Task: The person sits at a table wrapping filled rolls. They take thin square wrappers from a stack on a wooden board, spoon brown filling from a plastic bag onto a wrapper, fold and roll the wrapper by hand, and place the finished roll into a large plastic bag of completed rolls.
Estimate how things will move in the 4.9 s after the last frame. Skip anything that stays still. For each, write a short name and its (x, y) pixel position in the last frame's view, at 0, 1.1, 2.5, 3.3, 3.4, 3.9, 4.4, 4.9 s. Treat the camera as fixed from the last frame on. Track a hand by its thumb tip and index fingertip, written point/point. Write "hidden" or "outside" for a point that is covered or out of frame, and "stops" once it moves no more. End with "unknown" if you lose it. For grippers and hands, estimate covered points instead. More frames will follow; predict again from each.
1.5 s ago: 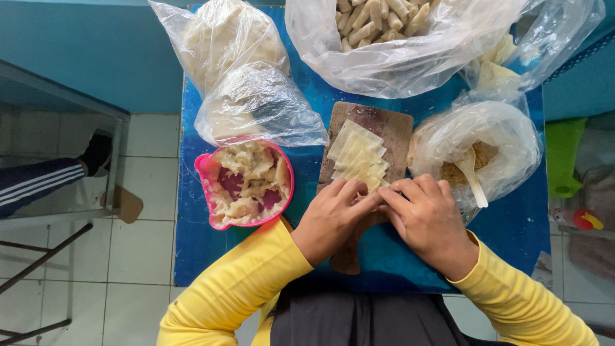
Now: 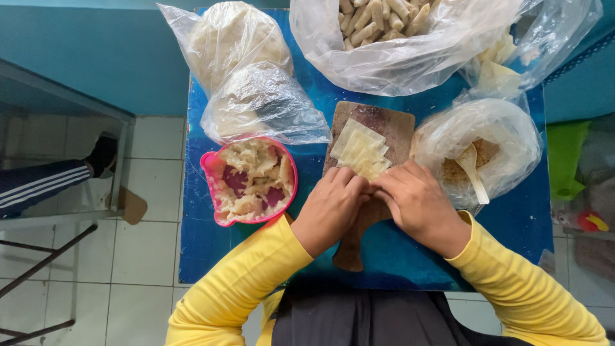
thin pastry wrapper for a roll: (369, 183) (367, 179) (366, 175) (374, 160) (375, 160) (376, 149) (418, 183) hidden
left hand: (363, 197)/(363, 190) (357, 192)/(360, 186) (356, 189)/(359, 181) (358, 176)/(365, 163) (360, 175)/(368, 161) (368, 170)/(364, 153) (397, 191)/(409, 173) (424, 57)/outside
right hand: (380, 195)/(376, 187) (379, 201)/(373, 182) (374, 181)/(371, 176) (386, 165)/(381, 160) (389, 167)/(378, 156) (397, 158)/(385, 137) (448, 187)/(451, 162) (507, 203)/(512, 177)

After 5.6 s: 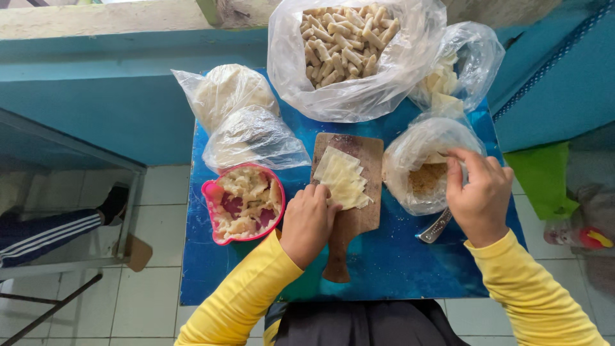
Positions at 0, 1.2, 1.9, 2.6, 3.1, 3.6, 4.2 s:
white plastic spoon: (444, 158) (433, 183) (357, 190) (359, 197) (364, 195) (442, 182) (431, 177)
left hand: (338, 205)/(327, 198) (332, 198)/(325, 194) (330, 193)/(328, 184) (331, 195)/(329, 179) (330, 195)/(327, 176) (341, 196)/(337, 178) (345, 197)/(347, 184)
right hand: (451, 161)/(450, 155) (467, 181)/(458, 176) (380, 208)/(367, 197) (389, 218)/(366, 205) (398, 215)/(373, 203) (468, 202)/(460, 195) (363, 201)/(364, 193)

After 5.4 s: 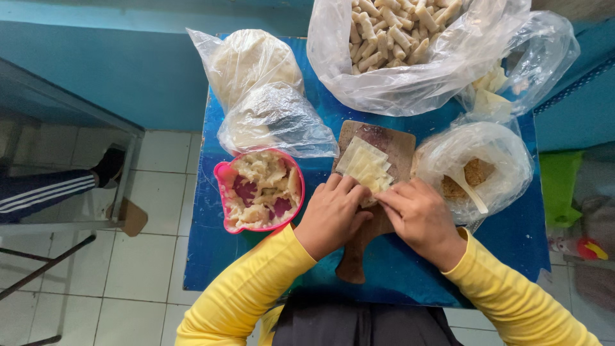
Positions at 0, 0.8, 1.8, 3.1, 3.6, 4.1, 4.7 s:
stack of thin square wrappers: (365, 164) (365, 164) (365, 164) (365, 164) (365, 164) (365, 164) (370, 176)
thin pastry wrapper for a roll: (372, 193) (373, 193) (369, 188) (370, 179) (359, 173) (389, 144) hidden
left hand: (366, 213)/(365, 198) (363, 193)/(363, 188) (359, 187)/(360, 183) (352, 188)/(360, 178) (349, 186)/(348, 165) (348, 181)/(336, 174) (354, 176)/(350, 169)
right hand: (383, 205)/(377, 193) (380, 194)/(383, 188) (377, 190)/(380, 189) (380, 181)/(376, 177) (377, 187)/(367, 171) (397, 156)/(405, 156) (474, 200)/(493, 176)

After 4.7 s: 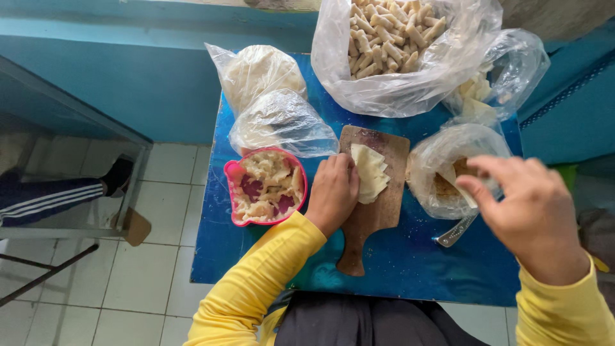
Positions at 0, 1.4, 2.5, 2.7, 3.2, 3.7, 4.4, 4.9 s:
white plastic spoon: (457, 185) (469, 177) (385, 205) (380, 212) (394, 213) (457, 186) stops
stack of thin square wrappers: (369, 173) (372, 181) (360, 185) stops
thin pastry wrapper for a roll: hidden hidden (365, 210) (367, 211) (371, 211) (376, 206) (369, 203) (372, 198)
left hand: (354, 170)/(351, 164) (380, 184)/(364, 148) (352, 216)/(346, 212) (354, 216)/(350, 213) (359, 215)/(359, 203) (368, 212)/(372, 199) (362, 206)/(365, 195) (366, 211)/(368, 199)
right hand: (457, 183)/(473, 163) (492, 176)/(483, 170) (411, 220)/(402, 213) (410, 234)/(395, 225) (428, 240)/(416, 233) (454, 213)/(470, 191) (378, 207)/(381, 198) (376, 202)/(380, 191)

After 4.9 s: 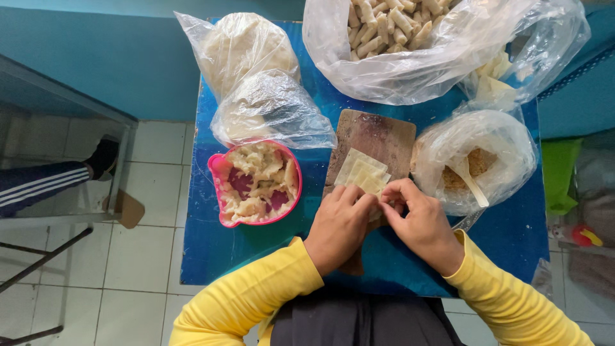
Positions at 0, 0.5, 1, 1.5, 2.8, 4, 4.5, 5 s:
thin pastry wrapper for a roll: (378, 199) (376, 199) (376, 197) (377, 193) (371, 194) (370, 189) (368, 179) (366, 177)
left hand: (371, 215)/(373, 202) (377, 219)/(371, 206) (373, 206)/(369, 201) (364, 208)/(368, 201) (364, 206)/(363, 200) (356, 201)/(363, 191) (353, 194)/(360, 185) (355, 189)/(359, 183)
right hand: (382, 204)/(387, 192) (383, 213)/(379, 201) (384, 202)/(385, 201) (387, 208)/(382, 199) (379, 204)/(376, 196) (380, 193)/(376, 188) (379, 187)/(374, 180) (375, 184)/(372, 177)

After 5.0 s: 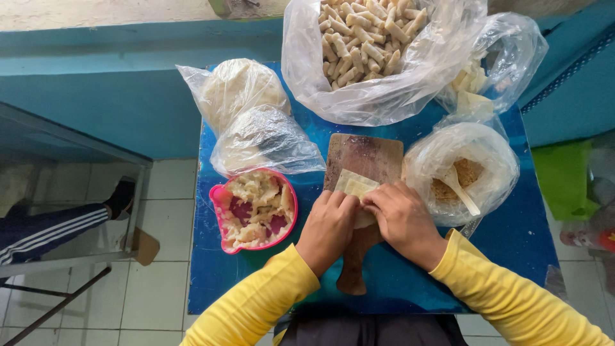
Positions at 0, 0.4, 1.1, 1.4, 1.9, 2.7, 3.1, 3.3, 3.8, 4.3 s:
white plastic spoon: (459, 189) (459, 189) (459, 189) (459, 189) (463, 187) (477, 190) (394, 212) (379, 211) (369, 224) (460, 198)
thin pastry wrapper for a roll: (361, 202) (353, 202) (401, 81) hidden hidden hidden hidden hidden hidden hidden
left hand: (352, 214)/(355, 207) (350, 211)/(348, 203) (344, 213)/(331, 202) (341, 214)/(334, 190) (347, 221)/(335, 218) (345, 222)/(340, 221) (345, 220)/(343, 213) (342, 218)/(341, 206) (346, 222)/(344, 202) (349, 225)/(356, 203)
right hand: (370, 208)/(366, 201) (373, 210)/(360, 195) (387, 135)/(427, 103) (426, 185)/(450, 166) (462, 205)/(472, 188) (527, 192)/(514, 188) (429, 213)/(417, 208) (401, 223)/(394, 217) (400, 250)/(383, 238) (455, 225)/(477, 190)

